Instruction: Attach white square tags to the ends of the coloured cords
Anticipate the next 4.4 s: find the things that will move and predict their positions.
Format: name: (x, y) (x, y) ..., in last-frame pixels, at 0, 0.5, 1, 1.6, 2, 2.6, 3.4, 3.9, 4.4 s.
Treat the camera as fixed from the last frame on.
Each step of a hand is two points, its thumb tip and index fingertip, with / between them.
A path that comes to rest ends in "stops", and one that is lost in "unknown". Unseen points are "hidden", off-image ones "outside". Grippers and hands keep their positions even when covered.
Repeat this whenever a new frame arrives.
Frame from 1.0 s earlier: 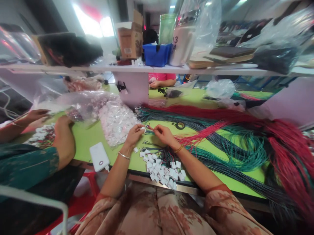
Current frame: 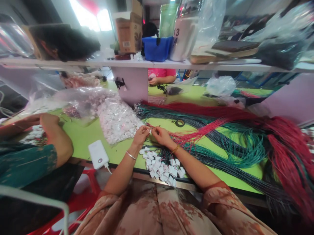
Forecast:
right hand: (152, 132)/(154, 135) (151, 133)/(153, 136) (155, 129)/(156, 130) (155, 125)/(155, 126) (151, 126)/(154, 130) (153, 132)/(155, 135) (155, 125)/(155, 127) (157, 123)/(157, 124) (159, 122)/(159, 124)

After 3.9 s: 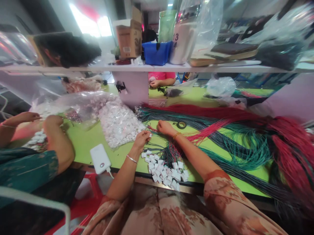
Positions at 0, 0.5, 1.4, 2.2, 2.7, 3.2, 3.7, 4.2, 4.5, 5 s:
left hand: (152, 134)/(150, 134) (152, 134)/(150, 134) (150, 133)/(149, 132) (155, 135)/(152, 136) (192, 177)/(195, 178) (139, 140)/(139, 138) (149, 131)/(148, 133) (152, 134)/(150, 136) (153, 135)/(150, 138) (151, 135)/(147, 138)
right hand: (158, 126)/(158, 127) (161, 125)/(161, 126) (154, 133)/(157, 136) (155, 137)/(158, 139) (152, 144)/(153, 145) (155, 141)/(155, 142) (154, 138)/(155, 139) (154, 139)/(155, 140) (153, 140)/(154, 142) (150, 140)/(153, 143)

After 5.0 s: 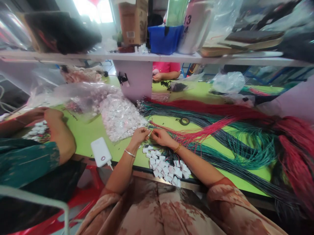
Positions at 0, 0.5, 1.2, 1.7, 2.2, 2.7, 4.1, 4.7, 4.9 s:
black tape roll: (184, 121) (184, 121) (184, 121) (184, 121) (184, 121) (184, 121) (184, 121) (183, 121) (166, 128)
white square tag: (150, 133) (148, 134) (151, 132) (152, 132) (150, 133) (152, 131) (152, 131) (156, 132) (156, 131)
left hand: (153, 130)/(149, 133) (152, 134)/(149, 134) (152, 130)/(151, 129) (155, 131)/(152, 132) (153, 131)/(151, 132) (153, 129)/(152, 130) (153, 129)/(152, 129) (154, 133)/(157, 135) (156, 132)/(156, 136)
right hand: (152, 135)/(154, 138) (152, 129)/(152, 130) (158, 134)/(157, 134) (157, 135)/(158, 137) (155, 123)/(156, 125) (156, 126)/(158, 128) (159, 130)/(159, 129) (178, 120)/(179, 123) (168, 127)/(169, 131)

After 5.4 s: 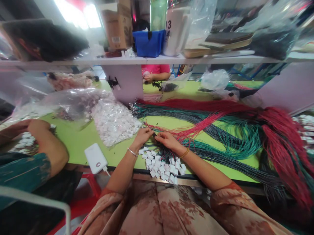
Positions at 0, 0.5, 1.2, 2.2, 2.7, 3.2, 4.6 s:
black tape roll: (157, 138) (156, 141) hidden (161, 140) (161, 141) (158, 138) (181, 120)
left hand: (155, 132)/(150, 136) (154, 136)/(155, 136) (155, 135)/(157, 136) (153, 134)/(153, 134) (155, 136)/(159, 133) (154, 134)/(155, 136) (200, 164)/(187, 153)
right hand: (154, 137)/(158, 142) (155, 129)/(158, 134) (153, 134)/(154, 134) (157, 135)/(159, 137) (157, 134)/(156, 136) (155, 140)/(159, 144) (155, 135)/(157, 135)

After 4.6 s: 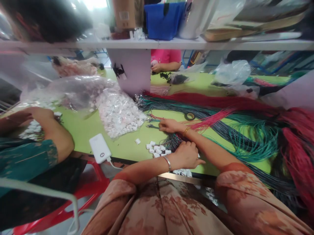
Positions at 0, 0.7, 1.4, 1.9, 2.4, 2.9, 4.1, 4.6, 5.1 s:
white square tag: (138, 141) (141, 137) (150, 116) (152, 120) (153, 124) (152, 125) (152, 123) stops
left hand: (206, 163)/(193, 151) (144, 143)/(141, 138) (151, 113)/(150, 114) (152, 119)/(152, 118) (155, 121)/(153, 122) (153, 125)/(151, 126) (152, 121)/(151, 121) (155, 122)/(153, 122) (152, 120)/(150, 121)
right hand: (160, 130)/(162, 130) (162, 129)/(161, 131) (157, 121)/(158, 123) (157, 122)/(159, 126) (156, 124)/(159, 127) (153, 126)/(156, 130) (159, 125)/(159, 125) (157, 125)/(158, 127) (154, 125)/(156, 127)

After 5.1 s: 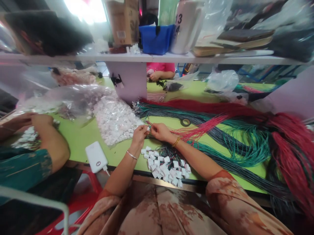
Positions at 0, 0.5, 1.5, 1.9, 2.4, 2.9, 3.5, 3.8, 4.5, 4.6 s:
white square tag: hidden hidden hidden hidden hidden hidden hidden (137, 127) (147, 128) (148, 128)
thin red cord: hidden (156, 125) (151, 118) (154, 126) (154, 129) (154, 131) hidden hidden hidden hidden
left hand: (149, 126)/(147, 127) (151, 128)/(149, 128) (152, 128)/(151, 129) (150, 128)/(149, 127) (151, 128)/(150, 128) (153, 127)/(152, 129) (149, 130)/(148, 129) (139, 130)/(138, 128) (148, 128)/(148, 127) (150, 129)/(150, 127)
right hand: (151, 131)/(153, 133) (158, 124)/(158, 126) (151, 116)/(151, 118) (155, 127)/(156, 128) (154, 132)/(155, 131) (155, 131)/(157, 134) (152, 136)/(152, 138) (153, 133)/(153, 134) stops

